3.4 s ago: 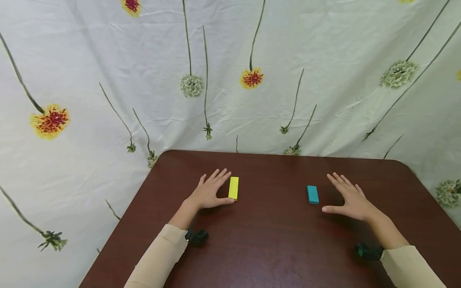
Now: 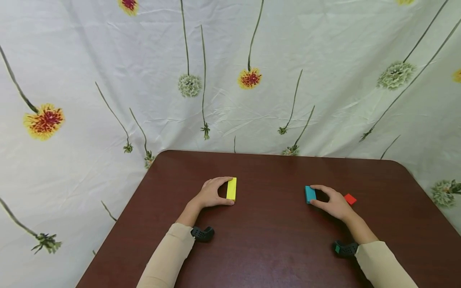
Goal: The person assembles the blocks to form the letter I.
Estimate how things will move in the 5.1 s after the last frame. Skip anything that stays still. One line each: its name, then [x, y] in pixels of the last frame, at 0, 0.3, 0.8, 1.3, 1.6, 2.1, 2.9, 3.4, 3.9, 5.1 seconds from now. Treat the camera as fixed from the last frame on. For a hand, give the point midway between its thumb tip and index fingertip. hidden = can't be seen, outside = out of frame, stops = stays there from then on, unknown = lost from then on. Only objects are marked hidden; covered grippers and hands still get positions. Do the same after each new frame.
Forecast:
yellow rectangular block: [231, 189] [231, 188] [232, 188] [237, 186] [242, 186] [249, 189] [261, 194] [265, 198] [270, 203] [273, 206]

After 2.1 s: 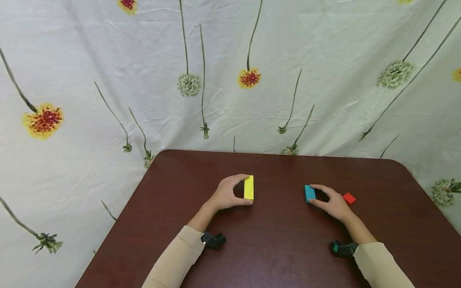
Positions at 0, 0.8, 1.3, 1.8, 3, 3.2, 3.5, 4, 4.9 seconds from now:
yellow rectangular block: [249, 188] [260, 193] [265, 197] [269, 202] [272, 205] stops
left hand: [242, 189] [253, 193] [258, 198] [262, 202] stops

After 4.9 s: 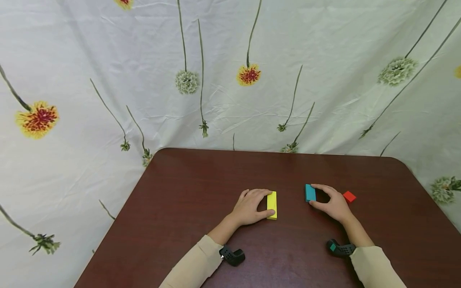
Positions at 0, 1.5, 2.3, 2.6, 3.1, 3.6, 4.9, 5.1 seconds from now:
blue rectangular block: [310, 194] [309, 193] [303, 197] [301, 201] [297, 205] [292, 213] [280, 227] [278, 230]
right hand: [301, 193] [300, 192] [295, 197] [292, 200] [287, 205] [282, 212] [269, 227] [268, 230]

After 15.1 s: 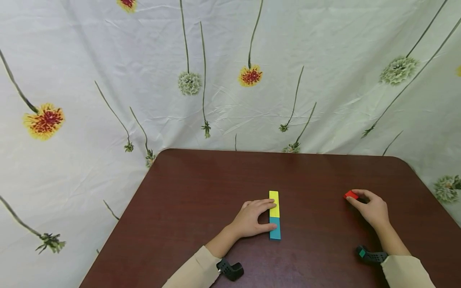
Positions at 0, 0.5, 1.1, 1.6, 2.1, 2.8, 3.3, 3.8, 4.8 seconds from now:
small red square block: [352, 195] [351, 195] [345, 191] [336, 188] [326, 186] [314, 180] [307, 179] [300, 179] [281, 180]
right hand: [340, 194] [340, 194] [333, 189] [325, 186] [316, 183] [304, 178] [297, 178] [290, 177] [271, 178]

